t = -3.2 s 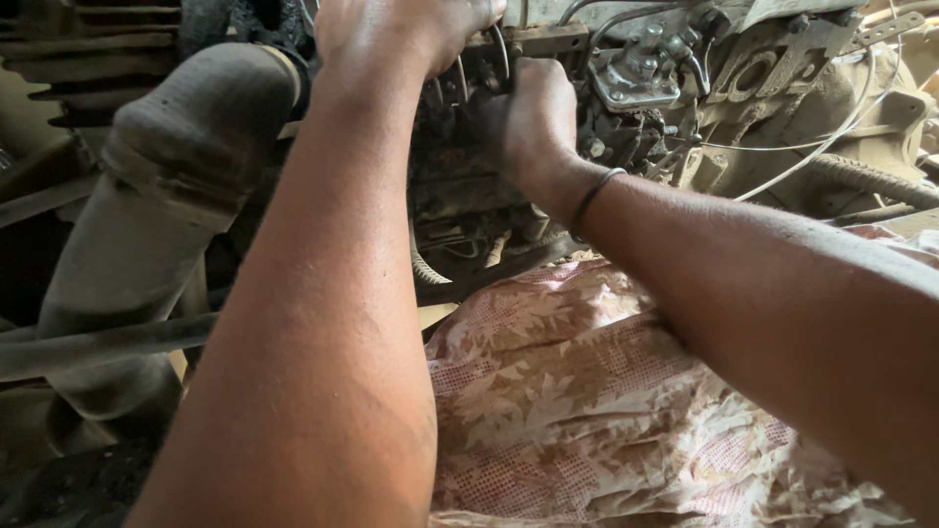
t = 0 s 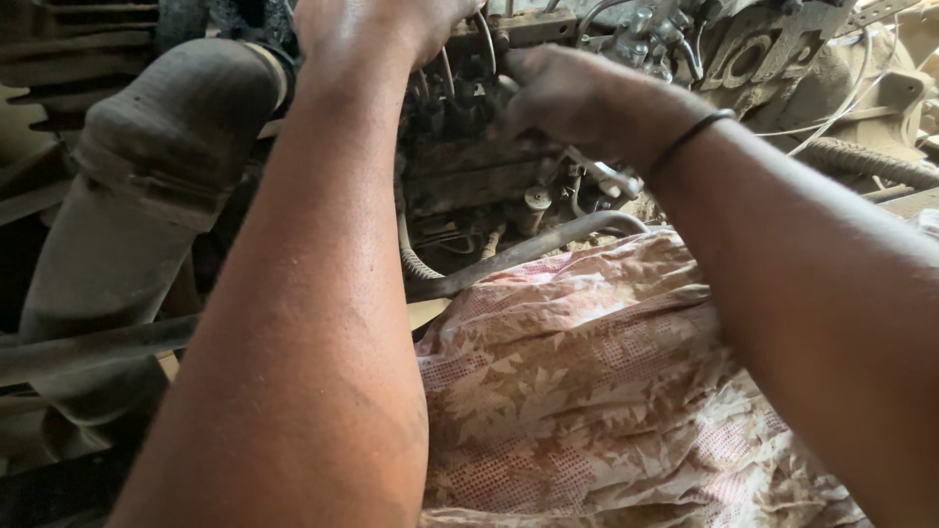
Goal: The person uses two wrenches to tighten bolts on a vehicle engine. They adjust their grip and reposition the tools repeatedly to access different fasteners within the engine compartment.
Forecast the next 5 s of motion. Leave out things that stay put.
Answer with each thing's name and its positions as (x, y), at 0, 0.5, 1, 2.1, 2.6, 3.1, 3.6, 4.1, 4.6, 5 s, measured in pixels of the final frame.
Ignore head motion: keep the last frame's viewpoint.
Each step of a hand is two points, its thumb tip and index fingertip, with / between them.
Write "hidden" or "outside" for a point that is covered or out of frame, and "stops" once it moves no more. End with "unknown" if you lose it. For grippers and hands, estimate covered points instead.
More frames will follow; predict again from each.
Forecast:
silver double open-ended wrench: (569, 147) hidden hidden hidden (540, 134) (512, 156) (527, 86) (500, 88) (491, 93) (495, 126)
right hand: (496, 126)/(488, 115) (520, 41)/(502, 46) (509, 45)/(486, 46) (500, 46)/(476, 43) (492, 90)/(500, 101) (542, 159)/(548, 166) (545, 88)/(544, 88) (530, 106)/(544, 102) (525, 114)/(531, 113) (487, 141)/(503, 141)

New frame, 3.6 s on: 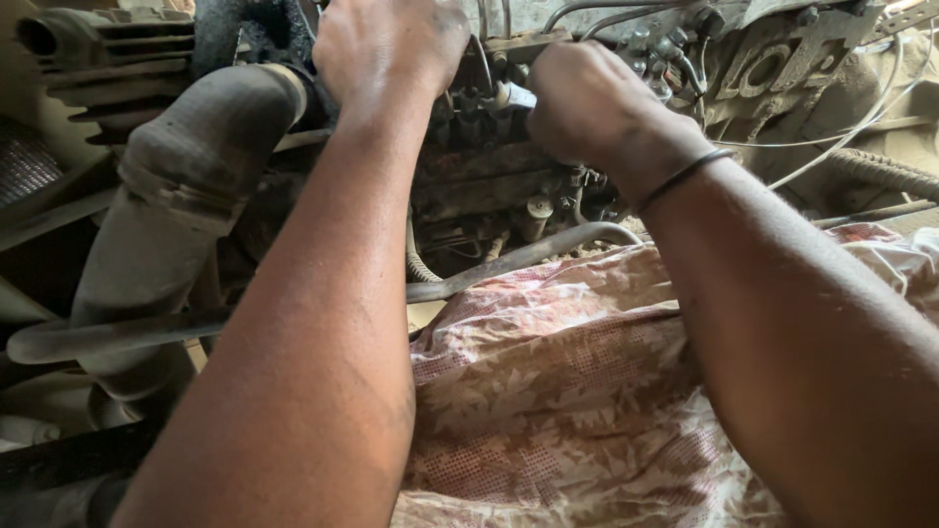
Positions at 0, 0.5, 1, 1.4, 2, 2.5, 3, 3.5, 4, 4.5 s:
silver double open-ended wrench: (528, 100) (504, 102) (495, 107) (499, 138) (447, 169) (430, 189) (510, 169) (549, 130) (523, 137) (465, 194)
left hand: (429, 2)/(407, 5) (433, 6)/(407, 8) (439, 2)/(406, 8) (440, 8)/(406, 0) (436, 0)/(403, 9) (446, 13)/(410, 8) (442, 10)/(408, 5) (440, 12)/(403, 4) (446, 14)/outside (449, 15)/(407, 1)
right hand: (545, 101)/(544, 101) (532, 119)/(545, 114) (527, 126)/(533, 124) (491, 153)/(507, 151) (434, 147)/(436, 183) (425, 168)/(432, 191) (482, 150)/(490, 166) (543, 113)/(542, 121) (506, 113)/(501, 129) (460, 163)/(461, 182)

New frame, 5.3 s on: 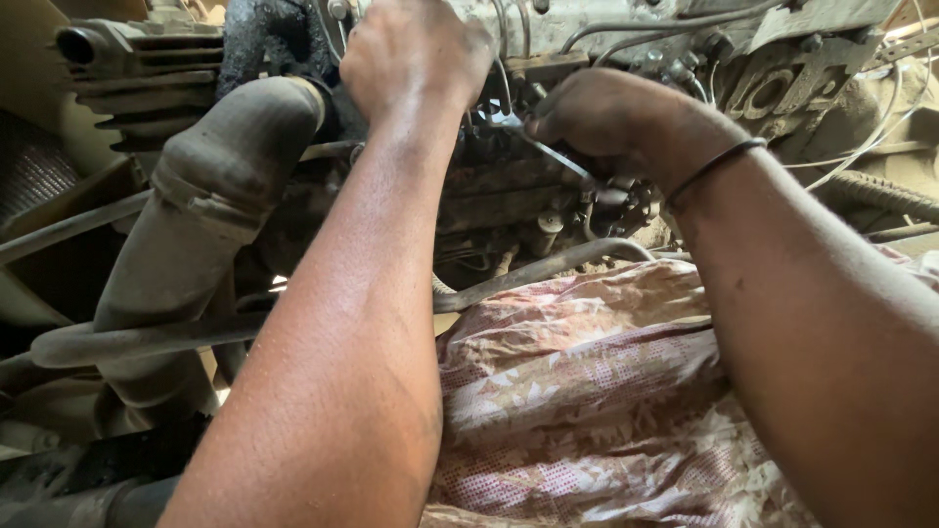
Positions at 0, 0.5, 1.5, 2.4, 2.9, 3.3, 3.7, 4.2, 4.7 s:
silver double open-ended wrench: (558, 157) (480, 178) (488, 194) (477, 178) (480, 194) (476, 192) (482, 185) (484, 184) (475, 188)
long offset ring wrench: hidden hidden outside (485, 195) (516, 201) (608, 296) (678, 515) (718, 518) outside
left hand: (464, 36)/(434, 44) (457, 31)/(429, 30) outside/(495, 52) (513, 144)/(492, 183) (503, 112)/(502, 182) (502, 100)/(502, 170) (517, 103)/(505, 139) (531, 130)/(515, 197) (480, 197)/(511, 198)
right hand: (537, 132)/(533, 136) (478, 153)/(476, 178) (477, 170)/(476, 173) (520, 128)/(523, 157) (517, 113)/(520, 139) (513, 128)/(515, 152) (504, 142)/(510, 162) (518, 138)/(525, 154) (511, 167)/(523, 172)

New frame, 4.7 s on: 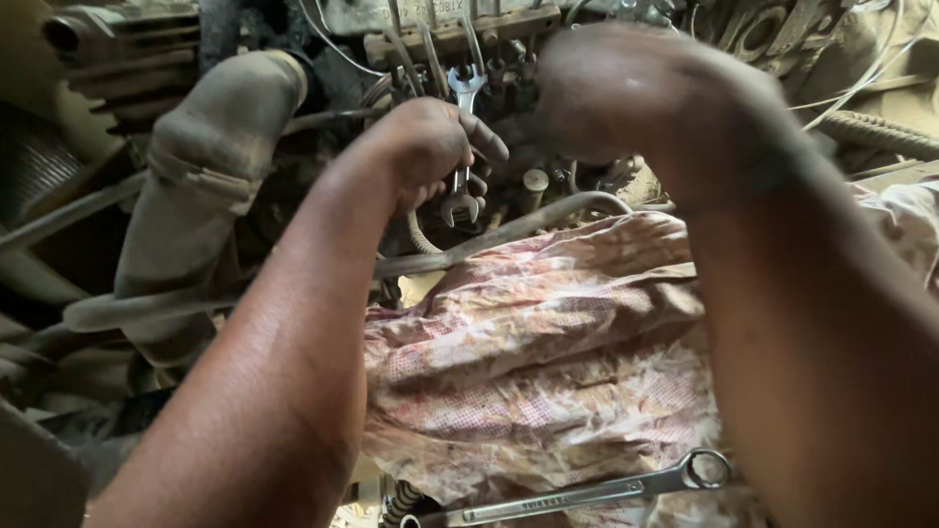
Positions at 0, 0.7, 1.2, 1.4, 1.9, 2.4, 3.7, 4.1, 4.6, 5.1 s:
silver double open-ended wrench: (464, 150) (431, 106) (431, 128) (438, 118) (489, 155) (522, 120) (470, 136) (490, 139) (435, 112) (425, 108)
left hand: (469, 158)/(501, 158) (402, 135)/(406, 146) (417, 120)/(423, 124) (433, 115)/(415, 113) (495, 118)/(502, 141) (523, 98)/(538, 106) (473, 112)/(484, 136) (494, 107)/(485, 143) (440, 121)/(418, 131) (426, 109)/(412, 122)
right hand: (498, 126)/(512, 131) (483, 88)/(494, 121) (480, 100)/(485, 126) (473, 103)/(481, 125) (487, 92)/(489, 117) (520, 87)/(508, 84) (508, 96)/(515, 94) (481, 85)/(490, 104) (491, 101)/(497, 111) (496, 102)/(513, 110)

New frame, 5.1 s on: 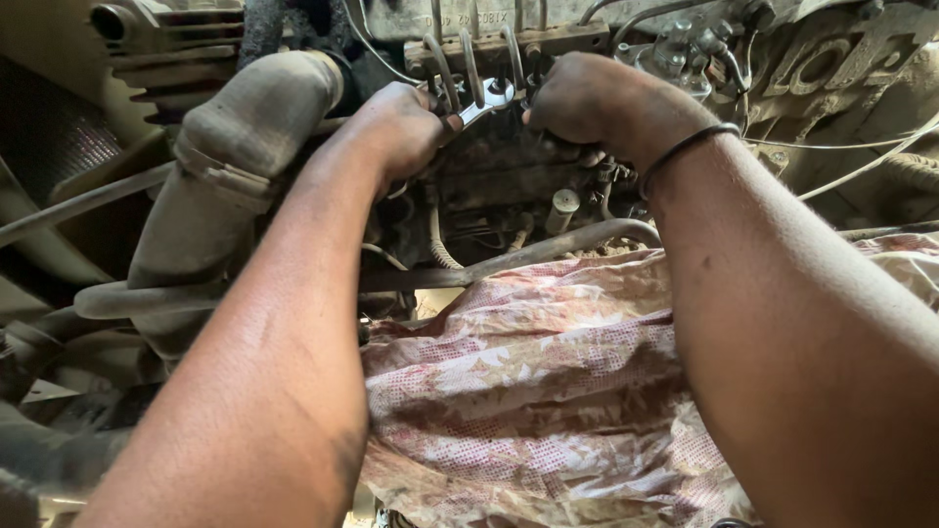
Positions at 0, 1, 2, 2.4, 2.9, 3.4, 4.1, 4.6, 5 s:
silver double open-ended wrench: (458, 122) (479, 176) (466, 156) (417, 150) (452, 163) (505, 161) (434, 126) (451, 183) (511, 166)
left hand: (459, 123)/(444, 136) (478, 180)/(475, 186) (462, 123)/(471, 141) (431, 121)/(426, 142) (466, 157)/(454, 173) (502, 135)/(492, 160) (421, 122)/(427, 128) (464, 156)/(451, 171) (506, 137)/(483, 166)
right hand: (530, 119)/(548, 128) (506, 133)/(506, 148) (504, 151)/(522, 149) (495, 154)/(519, 148) (489, 156)/(509, 150) (503, 141)/(506, 141) (502, 144)/(511, 143) (503, 152)/(513, 149) (518, 134)/(519, 147)

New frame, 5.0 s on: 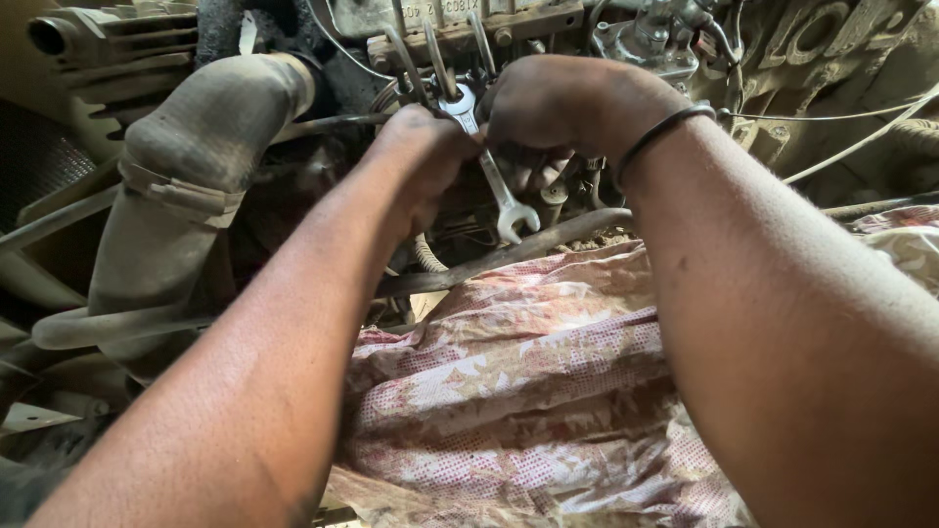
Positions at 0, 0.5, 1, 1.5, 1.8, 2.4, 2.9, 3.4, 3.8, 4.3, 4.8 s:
silver double open-ended wrench: (487, 164) (498, 151) (490, 155) (414, 111) (423, 114) (431, 100) (433, 97) (424, 111) (438, 99) (423, 113) (440, 113)
left hand: (481, 135)/(458, 166) (483, 120)/(494, 126) (481, 113)/(480, 127) (413, 120)/(401, 124) (432, 122)/(406, 131) (421, 116)/(391, 107) (438, 117)/(384, 103) (443, 123)/(418, 131) (442, 108)/(404, 107) (435, 111)/(399, 128) (429, 121)/(400, 124)
right hand: (493, 130)/(496, 144) (493, 120)/(504, 133) (498, 129)/(498, 133) (488, 140)/(495, 137) (487, 148)/(502, 140) (483, 150)/(502, 142) (480, 159)/(503, 147) (481, 159)/(496, 153) (483, 158)/(500, 146) (477, 158)/(498, 154) (483, 174)/(498, 170)

